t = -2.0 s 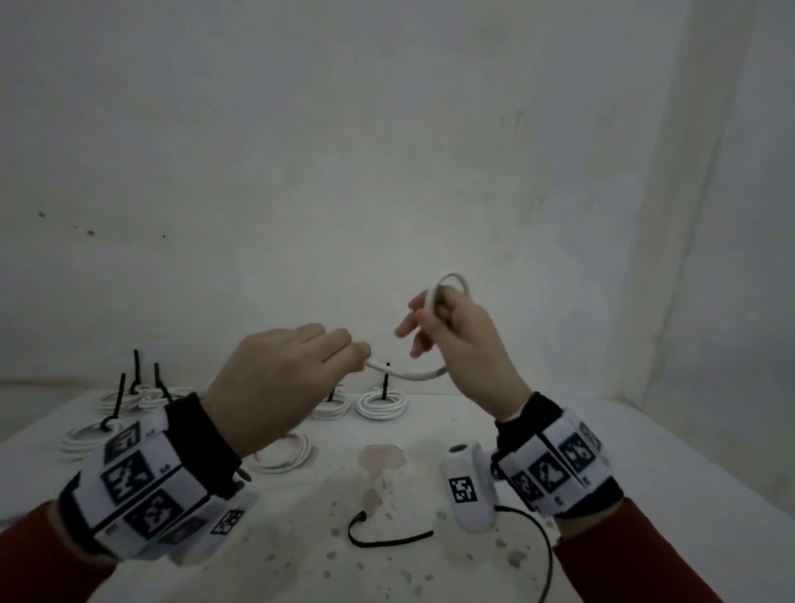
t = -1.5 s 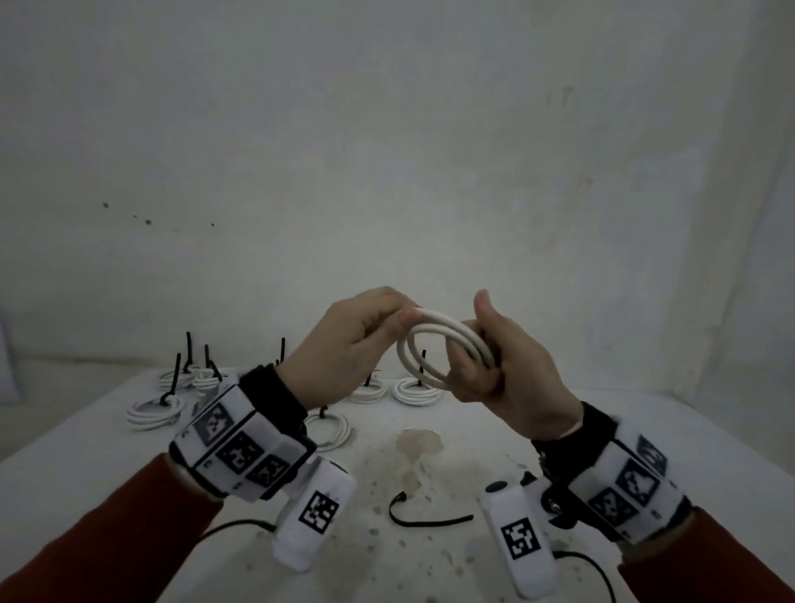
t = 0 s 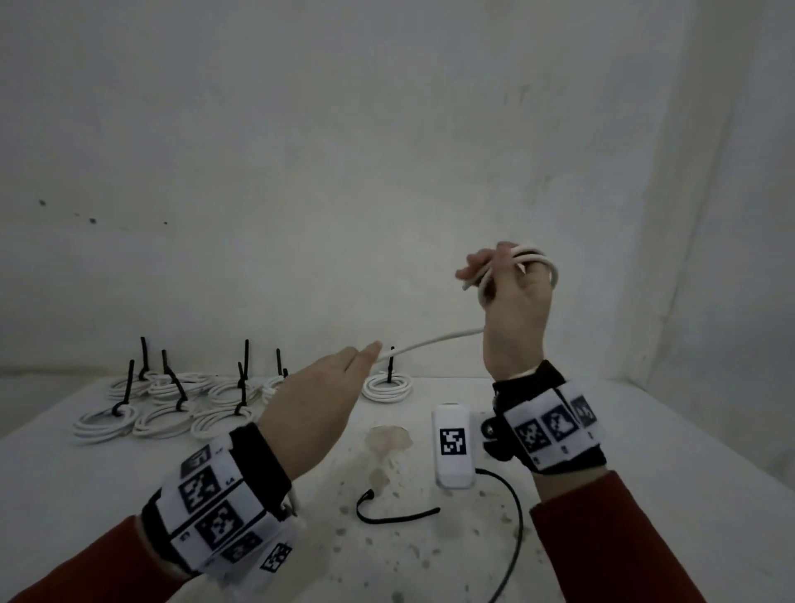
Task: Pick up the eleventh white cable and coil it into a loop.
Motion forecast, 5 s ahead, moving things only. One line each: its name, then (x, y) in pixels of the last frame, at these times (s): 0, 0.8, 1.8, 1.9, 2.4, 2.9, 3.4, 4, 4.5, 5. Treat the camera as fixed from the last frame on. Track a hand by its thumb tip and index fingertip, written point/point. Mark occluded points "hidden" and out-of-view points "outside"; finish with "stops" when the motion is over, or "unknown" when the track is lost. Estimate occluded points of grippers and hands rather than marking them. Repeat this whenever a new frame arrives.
white cable: (512, 279) (396, 368) (446, 328) (455, 327) (434, 325) (395, 361) (387, 400) (396, 431) (364, 402) (349, 371)
left hand: (326, 390)/(367, 345) (383, 352)/(386, 353) (365, 365)/(372, 370) (359, 374)/(369, 378) (372, 387)/(368, 386) (400, 384)/(361, 378) (383, 372)/(383, 349) (413, 395)/(406, 382) (342, 351)/(345, 358) (314, 324)/(327, 328)
right hand: (503, 249)/(498, 256) (427, 298)/(435, 375) (482, 292)/(474, 318) (494, 293)/(483, 309) (467, 286)/(458, 287) (378, 328)/(382, 371) (404, 322)/(380, 394) (423, 317)/(405, 353) (458, 318)/(422, 345) (402, 366)/(416, 342)

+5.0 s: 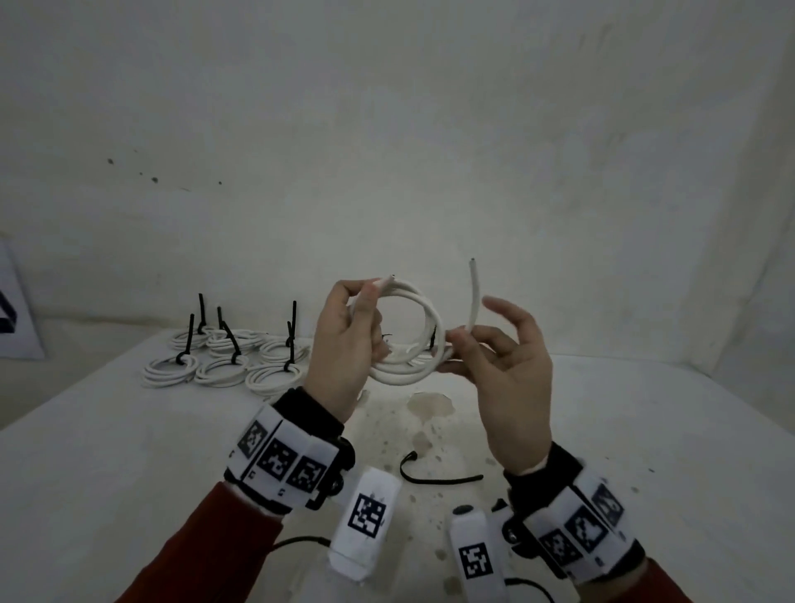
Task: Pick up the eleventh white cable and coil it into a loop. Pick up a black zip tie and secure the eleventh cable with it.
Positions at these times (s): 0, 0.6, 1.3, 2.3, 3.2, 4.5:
white cable: (405, 333) (416, 354) (369, 388) (340, 366) (417, 387) (424, 381)
black zip tie: (431, 480) (431, 480) (431, 480) (407, 371) (426, 339) (428, 331)
left hand: (371, 284)/(384, 289) (398, 307)/(402, 319) (371, 331)/(365, 356) (329, 318)/(323, 333) (421, 341)/(421, 351) (421, 327)/(411, 337)
right hand: (461, 331)/(476, 307) (447, 326)/(446, 316) (428, 362)/(424, 372) (435, 345)/(424, 341) (428, 331)/(428, 323) (445, 327)/(438, 318)

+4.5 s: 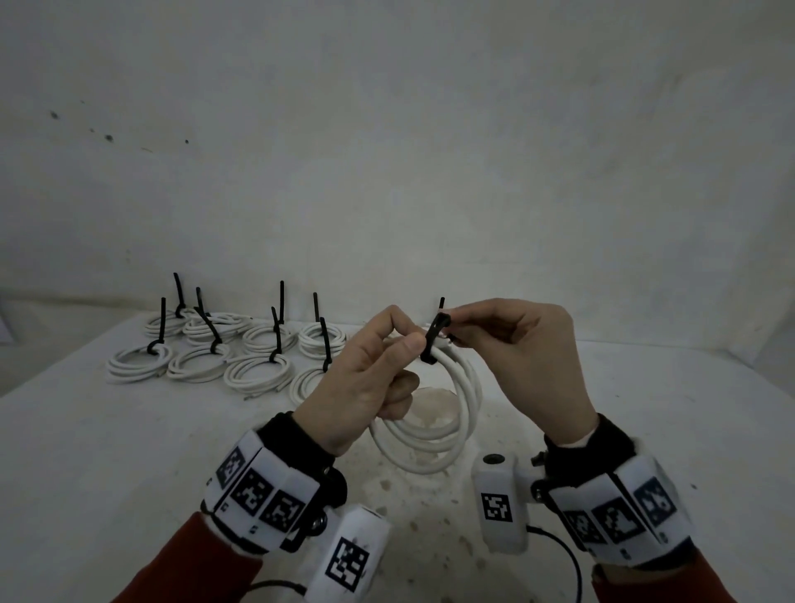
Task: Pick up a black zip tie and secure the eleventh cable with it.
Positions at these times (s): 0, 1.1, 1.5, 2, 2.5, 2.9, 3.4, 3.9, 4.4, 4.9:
white cable: (427, 408) (412, 404) (407, 403) (391, 376) (397, 348) (382, 358) (382, 352) (388, 343) (381, 334) (388, 336)
black zip tie: (434, 338) (438, 347) (439, 349) (430, 337) (422, 340) (409, 325) (401, 339) (413, 319) (408, 327) (415, 330)
left hand: (425, 332)/(411, 347) (434, 342)/(414, 357) (435, 348)/(418, 359) (425, 349)/(405, 352) (412, 353)/(398, 344) (389, 311)/(381, 318) (390, 310)/(392, 310) (398, 316)/(398, 310) (400, 321)/(398, 313) (405, 334)/(404, 319)
right hand: (455, 326)/(447, 316) (461, 330)/(444, 324) (460, 326)/(462, 263) (437, 320)/(449, 351) (428, 333)/(409, 361) (417, 346)/(393, 350) (406, 341)/(371, 347) (424, 321)/(392, 338) (416, 333)/(411, 351) (421, 330)/(418, 351)

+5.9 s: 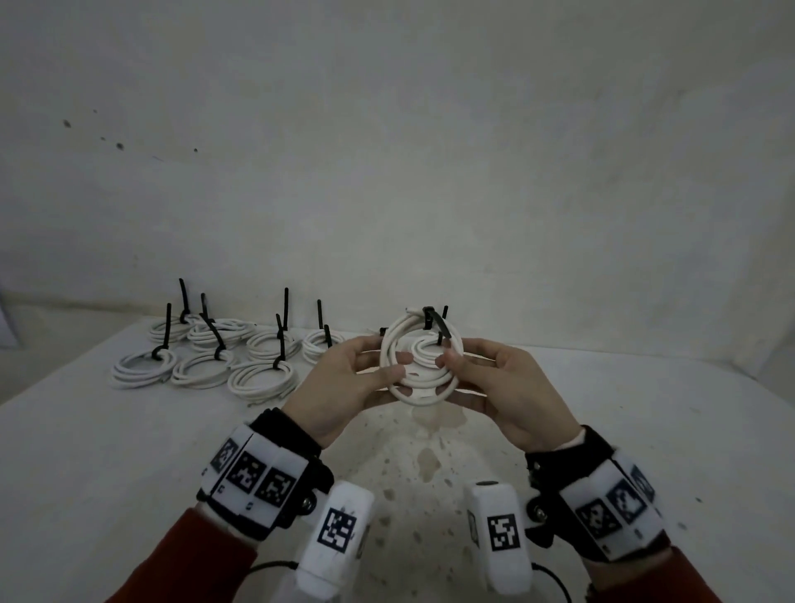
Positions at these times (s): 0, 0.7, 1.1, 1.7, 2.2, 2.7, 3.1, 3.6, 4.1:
white cable: (421, 357) (402, 391) (409, 396) (409, 406) (419, 404) (404, 379) (413, 364) (411, 383) (403, 397)
black zip tie: (435, 321) (413, 363) (434, 358) (433, 351) (452, 356) (412, 326) (430, 319) (432, 349) (413, 361)
left hand: (404, 366)/(405, 342) (393, 353)/(404, 343) (397, 349)/(409, 367) (399, 352)/(405, 389) (391, 355)/(404, 392) (373, 349)/(398, 359) (391, 374)/(385, 350) (409, 392)/(386, 370) (396, 400)/(377, 402)
right hand: (444, 353)/(437, 345) (420, 355)/(413, 356) (423, 361)/(409, 363) (420, 357)/(402, 376) (440, 360)/(428, 386) (425, 373)/(414, 373) (436, 365)/(431, 361) (427, 391)/(432, 395) (411, 395)/(421, 398)

